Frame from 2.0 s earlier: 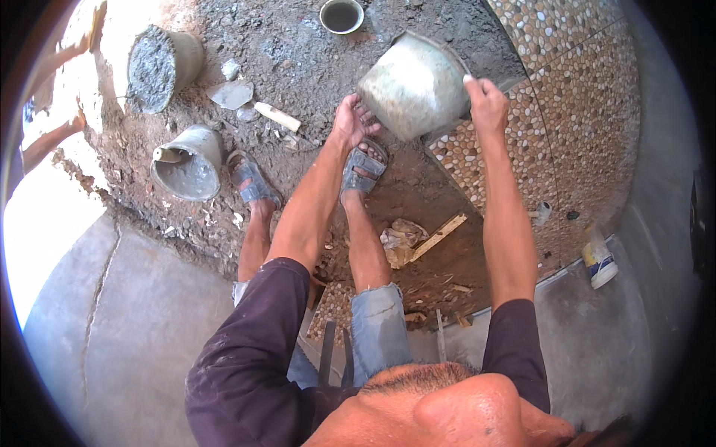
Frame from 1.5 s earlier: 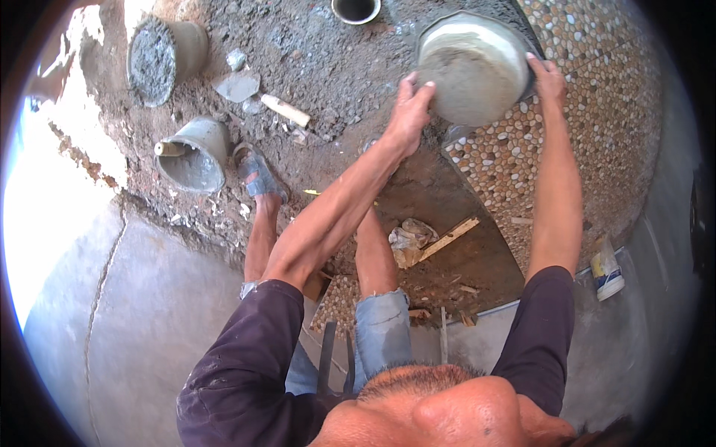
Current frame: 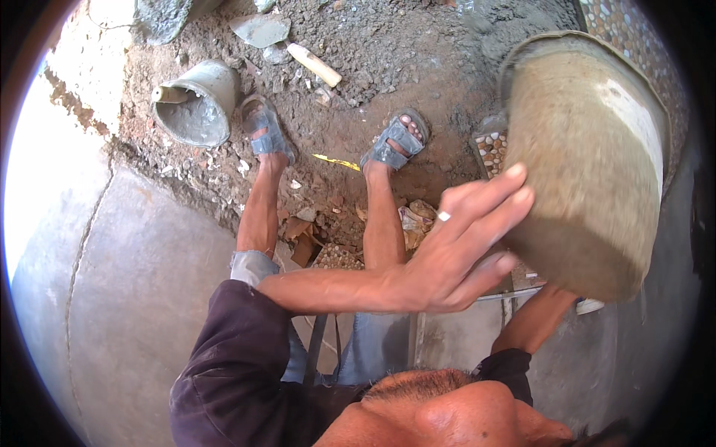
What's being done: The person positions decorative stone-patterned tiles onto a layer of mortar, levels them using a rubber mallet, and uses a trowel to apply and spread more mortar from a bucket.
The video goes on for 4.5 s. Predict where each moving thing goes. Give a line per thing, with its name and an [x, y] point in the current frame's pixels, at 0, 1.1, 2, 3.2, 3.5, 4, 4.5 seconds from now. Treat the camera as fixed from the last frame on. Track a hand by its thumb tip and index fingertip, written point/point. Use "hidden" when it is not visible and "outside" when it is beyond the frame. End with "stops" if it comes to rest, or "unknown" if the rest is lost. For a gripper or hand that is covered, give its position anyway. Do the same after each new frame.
mortar-stained empty bucket: [584, 168] [555, 11] [454, 57] [400, 195] [399, 189] stops
left hand: [505, 246]/[515, 176] [528, 36]/outside [235, 207]/[240, 191] [157, 255]/[165, 231] [132, 228]/[141, 209] [81, 109]/[94, 97] [161, 118]/[170, 102]
right hand: [594, 156]/[593, 144] [601, 63]/[598, 65] [481, 166]/[482, 127] [355, 235]/[362, 216] [293, 205]/[305, 186] [146, 198]/[158, 182] [175, 149]/[191, 132]

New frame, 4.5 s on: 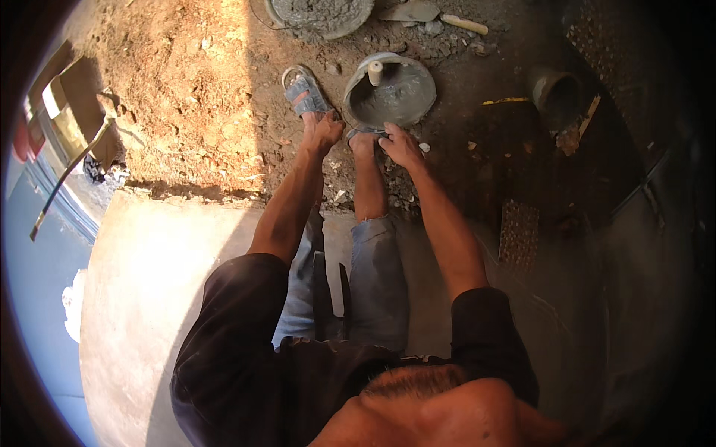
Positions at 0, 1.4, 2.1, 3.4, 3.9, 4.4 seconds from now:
bucket of cement slurry with a wooden-handled tool: [389, 93] [483, 133] [488, 117] stops
bucket full of mortar: [320, 13] outside outside outside stops
wooden-handled trowel: [431, 16] [431, 16] [431, 16] outside outside outside
left hand: [348, 128]/[347, 115] outside outside [350, 45]/[363, 22] outside [299, 2]/outside
right hand: [389, 140]/[394, 125] [482, 166]/[488, 160] [429, 161]/[432, 156] outside outside outside

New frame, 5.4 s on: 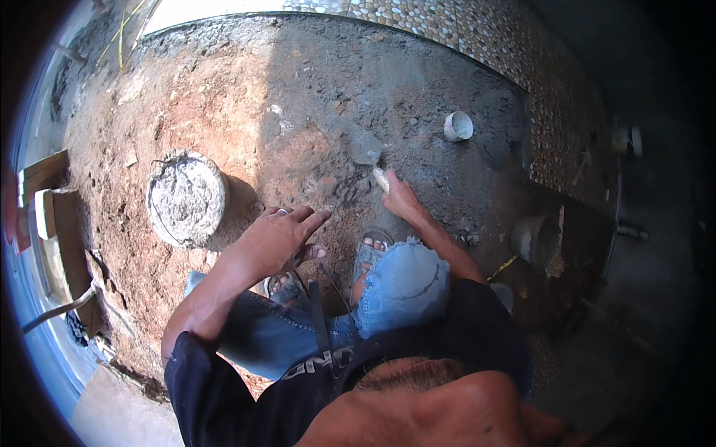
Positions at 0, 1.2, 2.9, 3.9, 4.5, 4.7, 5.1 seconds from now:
wooden-handled trowel: [368, 154] [424, 145] [435, 99] [442, 75] [441, 91] [443, 60] [423, 58]
left hand: [323, 255]/[328, 215] [322, 259]/[331, 216] [333, 259]/[341, 219] [335, 259]/[340, 219] [329, 255]/[332, 215] [339, 254]/[343, 216] [333, 256]/[334, 217]
right hand: [393, 190]/[398, 171] [416, 186]/[426, 178] [431, 136]/[439, 127] [419, 100]/[428, 97] [441, 110]/[446, 105] [435, 92]/[438, 90] [411, 79]/[415, 81]

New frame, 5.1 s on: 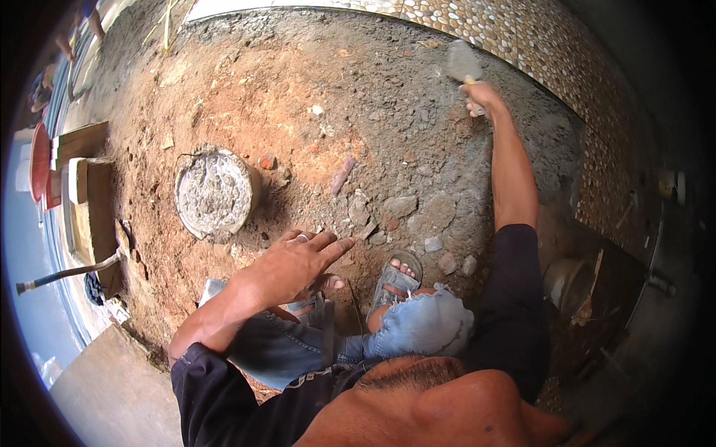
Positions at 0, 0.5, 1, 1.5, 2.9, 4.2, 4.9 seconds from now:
wooden-handled trowel: [464, 68] [422, 74] [452, 85] [459, 61] [418, 142] [403, 143] [364, 169]
left hand: [339, 283]/[347, 241] [330, 284]/[340, 243] [336, 291]/[347, 248] [334, 289]/[343, 244] [328, 307]/[342, 264] [324, 314]/[337, 273] [321, 320]/[331, 283]
right hand: [452, 91]/[457, 92] [434, 93]/[441, 91] [462, 119]/[467, 109] [451, 87]/[463, 82] [418, 179]/[426, 172] [416, 185]/[422, 167] [399, 196]/[396, 176]

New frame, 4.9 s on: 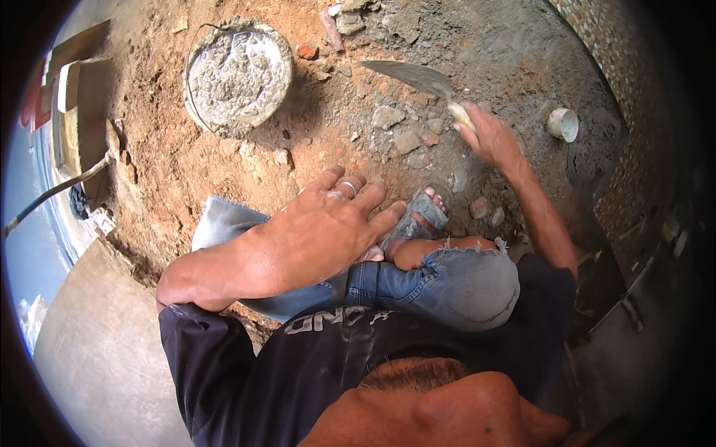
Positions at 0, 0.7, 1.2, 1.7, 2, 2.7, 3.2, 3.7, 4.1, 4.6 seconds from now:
wooden-handled trowel: [430, 85] [477, 129] [465, 91] [523, 65] [480, 55] [463, 29] [513, 49] [472, 35] [481, 55] [479, 48]
left hand: [373, 251]/[393, 206] [383, 245]/[403, 198] [384, 240]/[408, 192] [393, 240]/[424, 195] [385, 229]/[415, 184] [400, 226]/[423, 181] [396, 236]/[424, 191] [397, 229]/[423, 185] [388, 223]/[414, 180] [390, 237]/[420, 195]
right hand: [460, 126]/[463, 104] [460, 152]/[461, 157] [461, 125]/[467, 127] [488, 90]/[492, 97] [482, 84]/[490, 91] [476, 65]/[486, 67] [484, 71]/[484, 76] [468, 50]/[471, 56] [471, 78]/[475, 85] [468, 79]/[470, 86]

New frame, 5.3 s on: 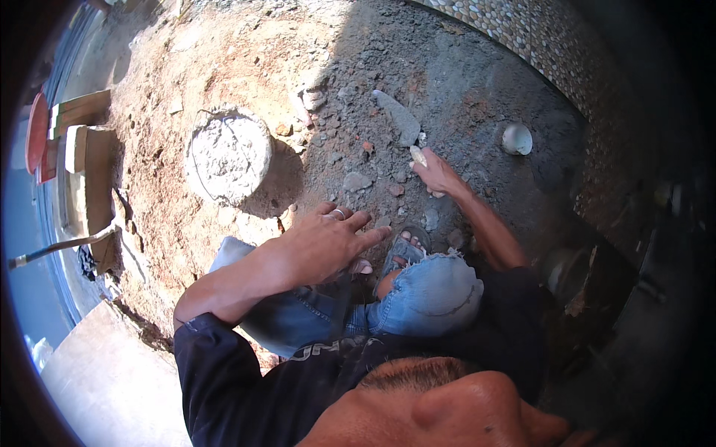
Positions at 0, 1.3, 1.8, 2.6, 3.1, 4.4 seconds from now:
wooden-handled trowel: [405, 127] [467, 101] [461, 123] [526, 145] [504, 118] [501, 165]
left hand: [366, 264]/[388, 227] [349, 272]/[369, 231] [355, 260]/[376, 221] [358, 252]/[377, 215] stops
right hand: [416, 152]/[426, 153] [460, 130]/[470, 129] [452, 158]/[459, 159] [500, 161]/[511, 163] [487, 132]/[492, 140] [498, 193]/[507, 194]

